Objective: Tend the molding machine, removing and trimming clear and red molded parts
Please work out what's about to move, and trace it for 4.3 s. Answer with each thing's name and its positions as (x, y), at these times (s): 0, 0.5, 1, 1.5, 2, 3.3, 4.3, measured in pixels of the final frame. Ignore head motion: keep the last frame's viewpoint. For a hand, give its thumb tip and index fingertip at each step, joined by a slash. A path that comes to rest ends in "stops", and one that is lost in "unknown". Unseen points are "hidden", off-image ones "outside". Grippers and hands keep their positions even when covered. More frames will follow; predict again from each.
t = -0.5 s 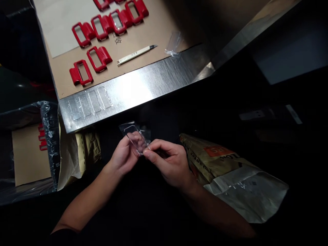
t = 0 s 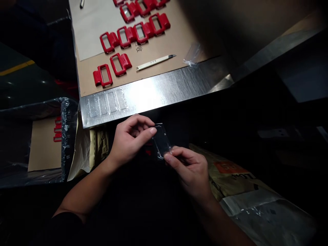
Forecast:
clear plastic lens with film: (161, 141) (167, 139) (170, 139) (168, 141) (159, 154) (172, 137) (177, 138)
left hand: (156, 128)/(153, 126) (177, 189)/(183, 187) (171, 189)/(177, 186) (169, 188)/(174, 187) (154, 139)/(150, 136) (164, 181)/(173, 154) (176, 173)/(181, 169)
right hand: (164, 155)/(167, 160) (172, 150)/(175, 161) (172, 154)/(171, 155) (171, 157)/(171, 162) (165, 169)/(166, 173) (176, 151)/(176, 157) (181, 151)/(184, 162)

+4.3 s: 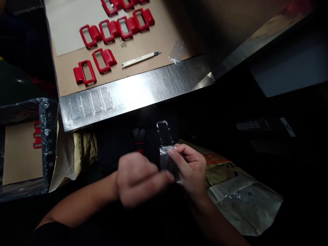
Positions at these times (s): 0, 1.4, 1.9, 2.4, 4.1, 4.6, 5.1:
clear plastic lens with film: (165, 135) (162, 142) (163, 145) (161, 154) hidden hidden hidden
left hand: (164, 170)/(169, 166) (159, 202)/(164, 199) unknown
right hand: (169, 148)/(172, 158) (169, 157)/(171, 172) (171, 161)/(172, 175) (170, 171)/(168, 182) unknown

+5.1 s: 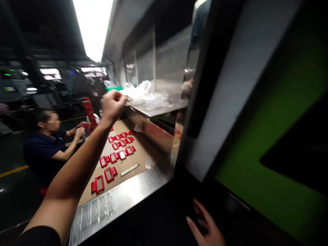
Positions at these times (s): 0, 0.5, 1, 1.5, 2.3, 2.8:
crumpled white tissue: (125, 98) (179, 229) outside (164, 242) (161, 245) outside
left hand: (125, 98)/(122, 101) (177, 240)/(186, 234) outside outside outside outside
right hand: (186, 212)/(190, 196) (166, 236)/(176, 195) outside/(166, 206) outside/(155, 217) outside outside

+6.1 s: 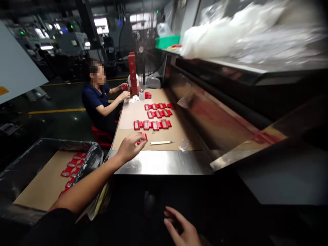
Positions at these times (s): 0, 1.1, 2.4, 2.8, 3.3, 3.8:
clear plastic lens with film: hidden (146, 172) (151, 210) (152, 206) (151, 208) (151, 210)
left hand: (145, 141)/(145, 141) (136, 176)/(137, 169) (152, 208)/(150, 212) (147, 202)/(148, 200) (152, 232)/(154, 231) outside
right hand: (166, 216)/(165, 207) (154, 183)/(152, 187) (156, 231)/(156, 238) (155, 229)/(155, 236) (155, 226)/(154, 234) (156, 230)/(155, 237)

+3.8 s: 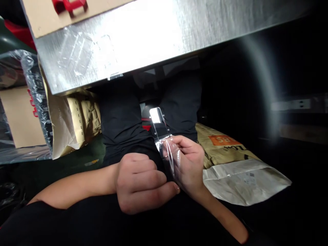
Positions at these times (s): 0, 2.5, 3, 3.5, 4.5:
clear plastic lens with film: (109, 56) (109, 56) (109, 56) (106, 60) (184, 113)

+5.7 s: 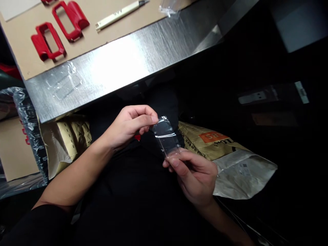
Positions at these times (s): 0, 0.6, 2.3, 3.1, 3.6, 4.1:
clear plastic lens with film: (167, 137) (173, 134) (170, 141) (156, 126) (154, 124) (153, 124)
left hand: (161, 118)/(157, 124) (178, 206)/(165, 213) unknown
right hand: (171, 157)/(168, 161) (175, 148)/(172, 154) (178, 153)/(171, 162) (157, 142)/(154, 154) (155, 141)/(150, 154) (156, 140)/(150, 149)

